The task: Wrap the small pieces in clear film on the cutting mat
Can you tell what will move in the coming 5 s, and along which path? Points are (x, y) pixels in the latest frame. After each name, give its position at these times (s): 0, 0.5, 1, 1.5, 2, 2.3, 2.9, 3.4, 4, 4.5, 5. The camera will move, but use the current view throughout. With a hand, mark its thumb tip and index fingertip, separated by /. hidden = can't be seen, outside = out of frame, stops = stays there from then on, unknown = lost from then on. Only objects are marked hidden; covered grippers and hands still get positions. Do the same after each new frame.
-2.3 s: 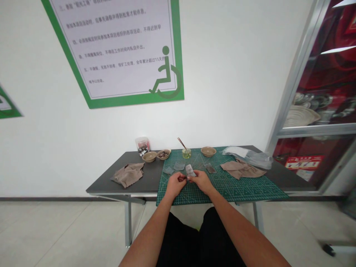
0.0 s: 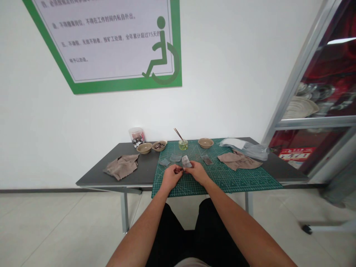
right hand: (184, 169)/(184, 167) (183, 168)/(182, 167) (183, 168)/(183, 167) (182, 168)/(183, 167) (183, 167)/(183, 166) (183, 166)/(184, 166) (185, 164)/(185, 163) (183, 168)/(184, 158) (183, 170)/(181, 168) (183, 169)/(181, 168) (185, 167)/(186, 163)

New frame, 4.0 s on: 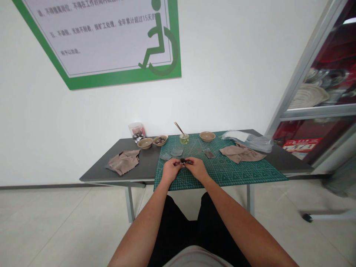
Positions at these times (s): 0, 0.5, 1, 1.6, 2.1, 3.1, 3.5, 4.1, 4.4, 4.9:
left hand: (183, 164)/(183, 165) (183, 165)/(182, 164) (182, 164)/(181, 161) (179, 160)/(176, 157) (182, 162)/(183, 161) (184, 167)/(188, 164) stops
right hand: (185, 163)/(183, 162) (185, 163)/(182, 162) (186, 161)/(187, 157) (191, 160)/(192, 156) (190, 165)/(187, 159) (189, 166)/(189, 166) stops

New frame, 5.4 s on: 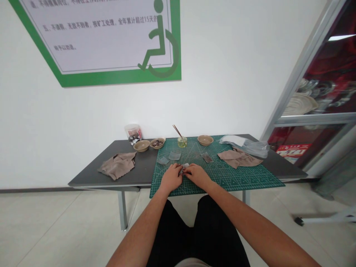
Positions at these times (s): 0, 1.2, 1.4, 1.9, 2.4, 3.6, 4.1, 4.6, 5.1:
right hand: (184, 174)/(183, 175) (184, 172)/(184, 174) (187, 169)/(186, 171) (184, 171)/(183, 173) (188, 169)/(187, 172) (186, 169)/(186, 171) (187, 170)/(187, 172) (184, 169)/(184, 171) (186, 171)/(185, 161)

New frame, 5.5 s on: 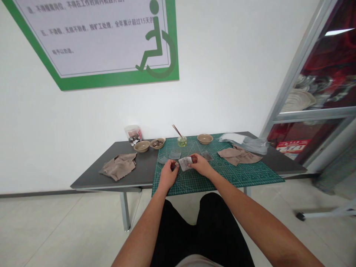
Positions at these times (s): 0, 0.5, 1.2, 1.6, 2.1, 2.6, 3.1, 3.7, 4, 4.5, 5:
brown sandpaper with pale backing: (186, 163) (194, 158) hidden hidden hidden hidden (187, 155) stops
gray sandpaper square: (175, 155) (175, 155) (175, 155) (175, 155) (175, 155) (172, 156) (171, 155) (180, 163) stops
right hand: (189, 164)/(189, 157) (194, 161)/(195, 161) (185, 158)/(186, 157) (177, 163)/(175, 157) (175, 162)/(174, 161) (173, 160)/(173, 157) (175, 155)/(175, 154) (183, 168)/(184, 169) (182, 163)/(183, 163) (180, 165)/(180, 163) (180, 165)/(179, 165)

